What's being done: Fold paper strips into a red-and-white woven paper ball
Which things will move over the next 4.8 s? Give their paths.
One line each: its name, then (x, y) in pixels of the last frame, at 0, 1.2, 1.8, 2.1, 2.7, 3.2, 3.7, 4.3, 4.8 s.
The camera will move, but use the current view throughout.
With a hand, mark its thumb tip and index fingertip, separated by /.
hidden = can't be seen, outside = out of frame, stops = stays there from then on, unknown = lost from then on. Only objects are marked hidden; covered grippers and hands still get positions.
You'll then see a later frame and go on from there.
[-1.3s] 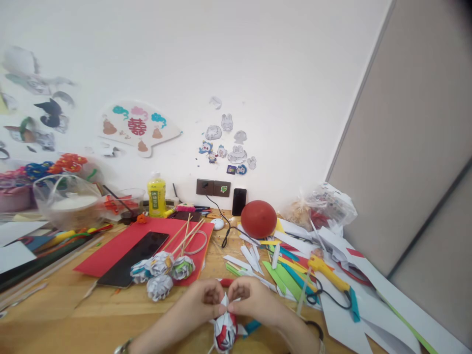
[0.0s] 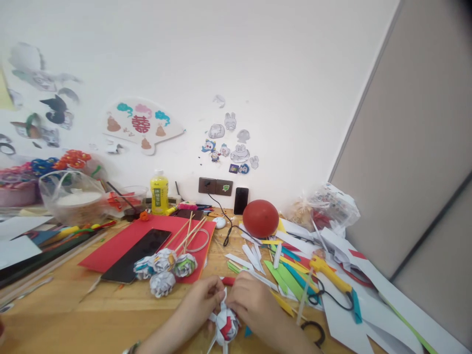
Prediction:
red-and-white woven paper ball: (226, 323) (220, 301) (229, 286) (229, 283) (233, 279) stops
left hand: (232, 292)/(223, 300) (223, 275)/(222, 284) (226, 276)/(225, 289) (229, 286)/(228, 294) (224, 283)/(231, 293) (223, 283)/(230, 292) (224, 287)/(229, 290) (223, 286)/(229, 288) (225, 281)/(228, 286)
right hand: (226, 298)/(227, 313) (228, 295)/(220, 290) (230, 288)/(228, 279) (229, 287)/(229, 279) (230, 286)/(229, 272) (229, 285)/(229, 269) (230, 283)/(231, 266) (228, 286)/(234, 264) (230, 284)/(235, 262)

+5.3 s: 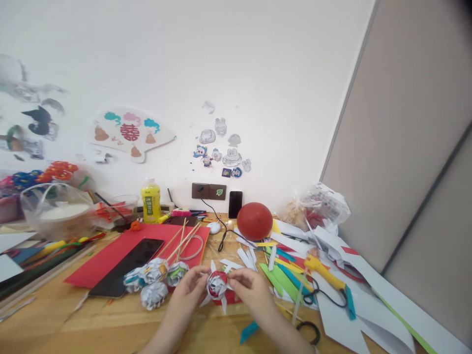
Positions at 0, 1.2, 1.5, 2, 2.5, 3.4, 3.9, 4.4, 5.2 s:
red-and-white woven paper ball: (217, 285) (226, 287) (226, 288) (224, 298) (224, 305) (226, 327) (224, 323) (218, 320) (211, 309)
left hand: (212, 272)/(211, 272) (218, 295)/(227, 285) (218, 297)/(229, 292) (217, 290)/(226, 286) (216, 291)/(216, 298) (221, 314)/(224, 313) (228, 292)/(220, 304) (225, 284)/(219, 299) (218, 276)/(213, 289)
right hand: (226, 279)/(226, 280) (232, 289)/(228, 287) (232, 287)/(231, 293) (227, 291)/(225, 297) (228, 292)/(226, 294) (229, 309)/(226, 309) (221, 299)/(219, 308) (224, 301)/(214, 299) (222, 314)/(209, 298)

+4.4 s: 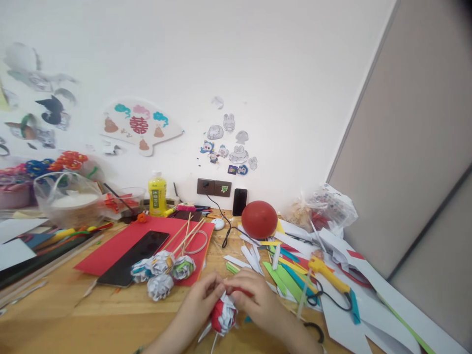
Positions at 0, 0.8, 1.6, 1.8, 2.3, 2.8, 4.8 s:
red-and-white woven paper ball: (223, 315) (217, 303) (223, 284) (233, 273) (228, 280) (229, 291) (233, 272)
left hand: (231, 280)/(224, 294) (225, 272)/(218, 284) (216, 267)/(217, 265) (213, 265)/(220, 257) (221, 270)/(222, 259) (222, 283)/(230, 266) (225, 279)/(225, 280)
right hand: (231, 296)/(220, 294) (229, 309)/(216, 293) (234, 276)/(229, 275) (241, 268)/(234, 268) (240, 271)/(232, 269) (234, 286)/(229, 276) (241, 271)/(239, 280)

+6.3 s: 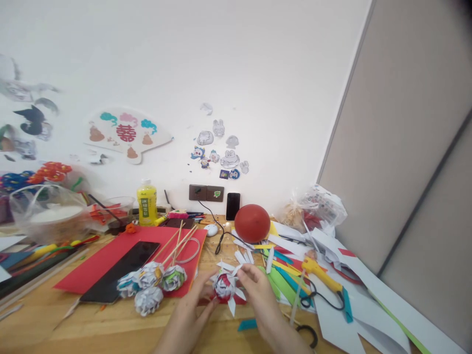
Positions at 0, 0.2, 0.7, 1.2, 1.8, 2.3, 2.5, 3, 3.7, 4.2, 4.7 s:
red-and-white woven paper ball: (225, 285) (226, 291) (214, 288) (214, 325) (213, 335) (222, 307) (224, 303) (223, 293) (228, 276) stops
left hand: (221, 298)/(219, 273) (227, 307)/(226, 280) (226, 291)/(214, 295) (225, 302)/(223, 300) (223, 314)/(215, 312) (217, 330)/(227, 287) (216, 322)/(225, 281) (215, 304)/(221, 273) (218, 294)/(222, 286) (216, 291)/(221, 280) (219, 291)/(220, 278)
right hand: (236, 269)/(237, 271) (234, 272)/(237, 272) (223, 283)/(226, 283) (220, 304)/(220, 311) (217, 313)/(216, 316) (226, 289)/(227, 294) (227, 285)/(229, 290) (232, 282)/(233, 290) (240, 275)/(238, 282) (242, 274)/(240, 283) (240, 278)/(238, 285)

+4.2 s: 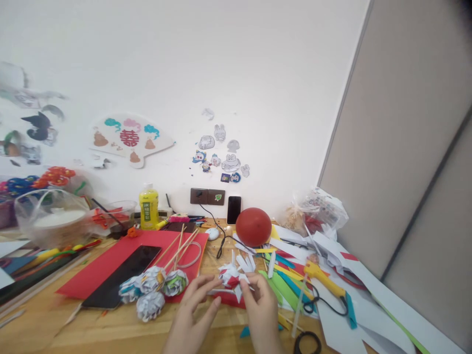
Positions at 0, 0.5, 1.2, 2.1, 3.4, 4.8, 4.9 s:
red-and-white woven paper ball: (231, 278) (229, 278) (234, 274) (229, 278) (225, 301) (227, 312) (227, 312)
left hand: (218, 296)/(222, 285) (221, 297)/(222, 283) (226, 308)/(228, 283) (223, 309)/(225, 286) (222, 316)/(229, 311) (224, 322)/(235, 314) unknown
right hand: (243, 279)/(241, 288) (242, 283)/(240, 290) (245, 282)/(243, 288) (242, 278)/(240, 283) (233, 285)/(241, 286) (237, 298)/(230, 298) (236, 298)/(230, 299)

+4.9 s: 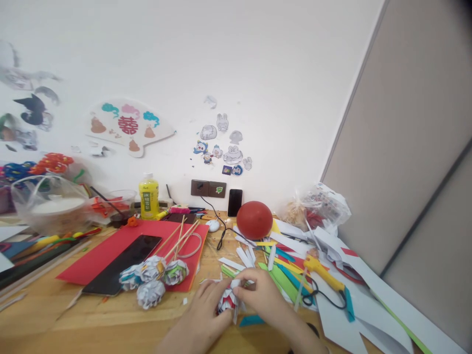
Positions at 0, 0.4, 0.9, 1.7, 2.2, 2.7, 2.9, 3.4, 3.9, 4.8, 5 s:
red-and-white woven paper ball: (227, 302) (226, 300) (226, 295) (222, 293) (220, 288) (219, 282) (219, 280) (218, 284) (214, 317) (213, 326) (213, 331)
right hand: (237, 289)/(230, 290) (233, 288)/(227, 294) (234, 284)/(232, 286) (238, 293)/(221, 285) (234, 292)/(222, 284) (235, 281)/(226, 275) (231, 275)/(228, 279) (237, 277)/(232, 277) (222, 311)/(219, 315) (219, 318)/(221, 317) (221, 312)/(223, 316)

